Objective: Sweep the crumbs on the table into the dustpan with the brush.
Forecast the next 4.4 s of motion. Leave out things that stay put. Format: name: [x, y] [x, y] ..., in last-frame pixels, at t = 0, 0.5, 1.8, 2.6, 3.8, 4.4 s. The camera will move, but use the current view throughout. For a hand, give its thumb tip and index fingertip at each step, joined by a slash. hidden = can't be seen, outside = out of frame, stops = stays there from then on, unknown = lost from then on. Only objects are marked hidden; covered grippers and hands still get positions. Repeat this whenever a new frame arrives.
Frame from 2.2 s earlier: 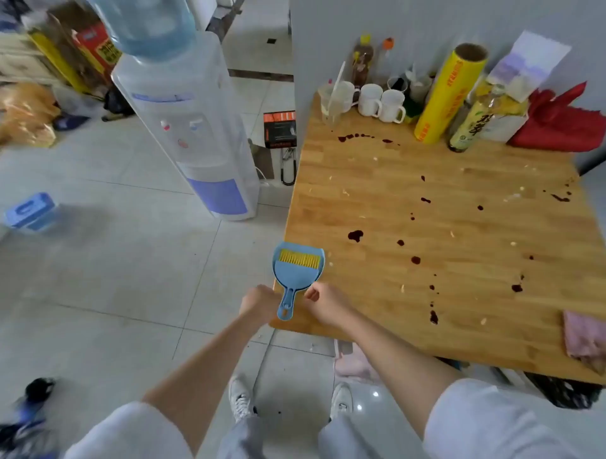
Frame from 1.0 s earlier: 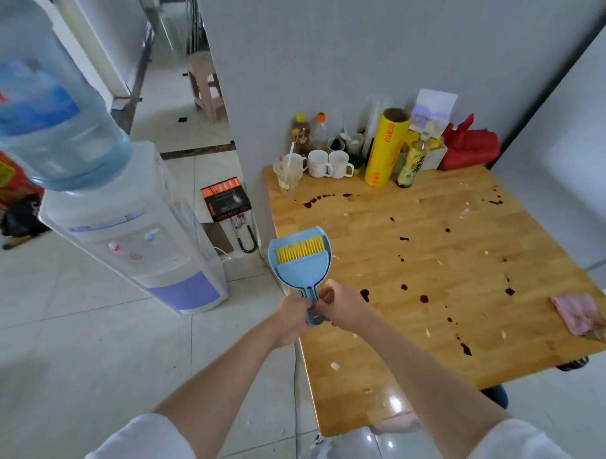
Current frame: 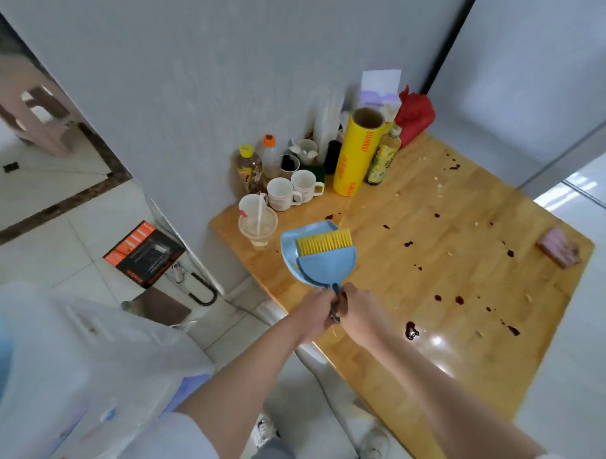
blue dustpan: [311, 256] [331, 266] [271, 337] [287, 341] [300, 360] [309, 377]
blue hand brush with yellow bristles: [326, 256] [368, 232] [370, 272] [302, 307] [331, 325] [342, 351]
left hand: [338, 302]/[343, 303] [335, 301]/[335, 309] [255, 348]/[238, 371] [274, 352]/[260, 372] [286, 373]/[270, 393] [293, 390]/[278, 409]
right hand: [340, 297]/[343, 304] [397, 253]/[391, 254] [383, 266]/[380, 265] [318, 308]/[312, 304] [347, 323]/[342, 319] [364, 356]/[355, 350]

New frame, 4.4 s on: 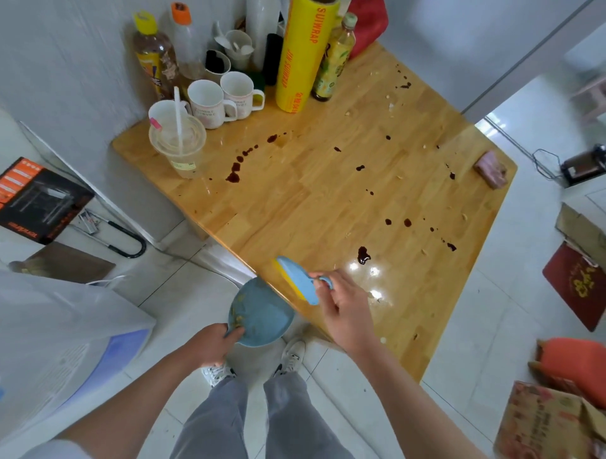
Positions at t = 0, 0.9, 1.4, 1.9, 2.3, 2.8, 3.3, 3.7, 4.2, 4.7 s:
blue dustpan: [259, 313] [299, 340] [288, 327] [284, 321] [284, 322] [288, 328] [297, 342] [324, 365] [341, 387] [355, 390]
blue hand brush with yellow bristles: [295, 280] [366, 222] [356, 197] [316, 242] [312, 257] [316, 293] [334, 321] [462, 263] [435, 273] [401, 304]
left hand: [243, 328]/[228, 349] [296, 358]/[293, 387] [285, 340]/[281, 365] [279, 332]/[272, 354] [280, 334]/[273, 358] [282, 342]/[274, 367] [289, 359]/[279, 384] [318, 383]/[316, 406] [342, 406]/[344, 433] [355, 408]/[355, 432]
right hand: [321, 281]/[310, 277] [383, 216]/[372, 213] [375, 190]/[366, 191] [334, 229]/[326, 231] [331, 249]/[323, 248] [334, 289]/[326, 286] [358, 321]/[346, 313] [485, 260]/[474, 256] [445, 261]/[447, 271] [414, 298]/[402, 294]

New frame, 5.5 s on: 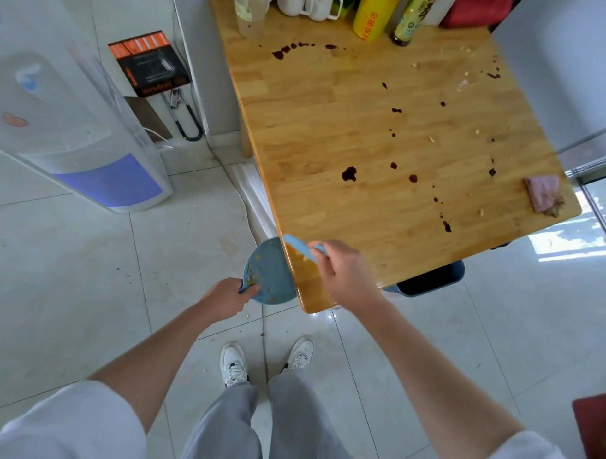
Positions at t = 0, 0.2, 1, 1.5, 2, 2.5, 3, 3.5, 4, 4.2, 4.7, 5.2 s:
blue dustpan: [270, 273] [270, 279] [283, 300] [277, 301] [276, 299] [288, 334] [417, 359] [493, 301] [494, 273] [491, 269] [487, 264] [486, 264]
blue hand brush with yellow bristles: [300, 248] [290, 253] [313, 275] [302, 289] [299, 289] [339, 302] [523, 324] [568, 197] [526, 145] [497, 126] [482, 179] [495, 196]
left hand: [258, 285]/[243, 303] [258, 288]/[240, 305] [267, 310]/[249, 328] [261, 312]/[243, 331] [261, 311]/[242, 329] [271, 346]/[251, 365] [401, 372]/[385, 388] [484, 311]/[472, 333] [490, 286]/[494, 308] [490, 283]/[495, 302] [485, 279]/[491, 296] [485, 280]/[492, 298]
right hand: [321, 250]/[314, 246] [318, 259]/[310, 253] [338, 277]/[329, 272] [330, 284]/[318, 280] [325, 286]/[316, 281] [368, 302]/[355, 298] [555, 328]/[542, 325] [602, 192]/[585, 189] [547, 136]/[534, 138] [516, 114]/[501, 117] [498, 172]/[487, 176] [510, 187]/[499, 192]

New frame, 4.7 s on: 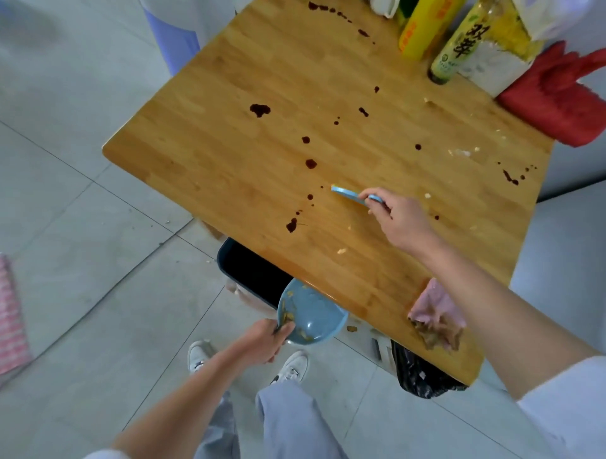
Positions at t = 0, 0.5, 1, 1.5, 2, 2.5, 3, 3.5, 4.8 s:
blue dustpan: [311, 313] [306, 309] [311, 312] [317, 319] [328, 338] [354, 347] [364, 305] [346, 271] [415, 134]
blue hand brush with yellow bristles: [348, 195] [342, 217] [349, 256] [345, 281] [422, 314] [472, 336] [413, 324] [381, 299] [488, 111]
stained pink cloth: [438, 315] [438, 315] [438, 315] [438, 315] [438, 315] [438, 315] [404, 286] hidden [354, 287]
left hand: [291, 322]/[279, 342] [288, 319]/[275, 342] [292, 322]/[279, 344] [298, 330]/[285, 352] [309, 351]/[293, 373] [335, 366]/[326, 400] [349, 325]/[349, 366] [332, 291]/[330, 328] [404, 152]/[399, 181]
right hand: [368, 201]/[359, 200] [362, 221]/[350, 219] [373, 263]/[359, 257] [366, 287]/[352, 283] [471, 306]/[452, 305] [516, 312]/[498, 320] [444, 297]/[433, 304] [405, 262]/[396, 269] [536, 92]/[523, 98]

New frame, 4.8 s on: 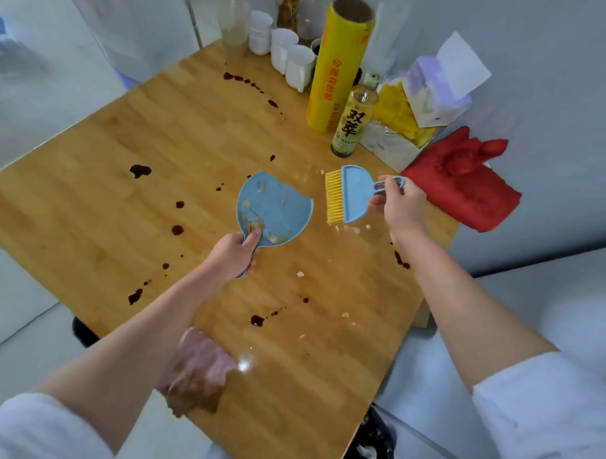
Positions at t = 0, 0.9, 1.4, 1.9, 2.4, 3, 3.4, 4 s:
blue dustpan: [273, 210] [298, 187] [286, 190] [271, 192] [284, 206] [275, 238] [228, 268] [235, 267]
blue hand brush with yellow bristles: [348, 194] [407, 186] [374, 196] [335, 189] [412, 198] [351, 254] [319, 260] [323, 274]
left hand: [258, 227]/[253, 257] [284, 199]/[278, 229] [269, 202]/[267, 232] [255, 203]/[254, 233] [266, 219]/[264, 249] [259, 255]/[263, 288] [213, 289]/[226, 325] [220, 286]/[234, 319]
right hand: [392, 181]/[380, 185] [449, 192]/[438, 190] [388, 184]/[381, 190] [345, 179]/[341, 185] [436, 185]/[428, 191] [367, 237]/[360, 243] [342, 254]/[334, 252] [354, 263]/[346, 265]

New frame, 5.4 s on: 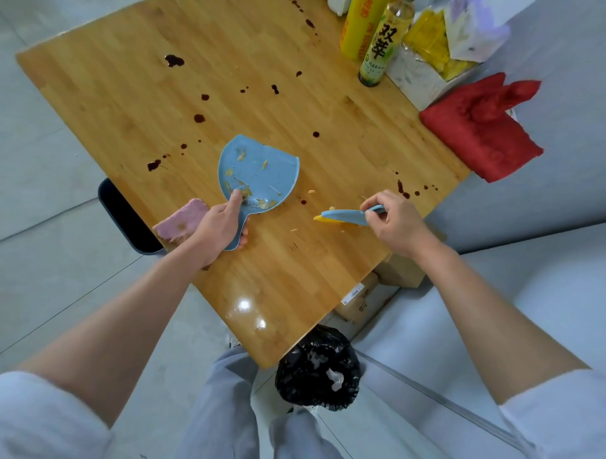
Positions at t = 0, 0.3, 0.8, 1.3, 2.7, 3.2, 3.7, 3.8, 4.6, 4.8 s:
blue dustpan: [258, 175] [244, 198] [260, 197] [244, 240] [209, 326] [183, 347] [204, 341] [210, 338] [219, 342] [218, 343]
blue hand brush with yellow bristles: [342, 218] [339, 178] [340, 212] [355, 226] [347, 225] [293, 280] [254, 281] [259, 291] [252, 316] [245, 325]
left hand: [238, 188]/[248, 223] [227, 215]/[241, 250] [242, 210]/[250, 246] [224, 256]/[235, 292] [185, 343]/[184, 385] [156, 370]/[158, 413] [181, 354]/[169, 390] [190, 348]/[178, 381] [200, 352]/[190, 385] [200, 354]/[191, 387]
right hand: [369, 211]/[364, 213] [363, 174]/[356, 174] [367, 209]/[359, 209] [369, 219]/[363, 218] [362, 216]/[355, 216] [306, 264]/[302, 266] [273, 292]/[265, 286] [282, 293]/[272, 288] [264, 308]/[259, 304] [255, 321]/[250, 318]

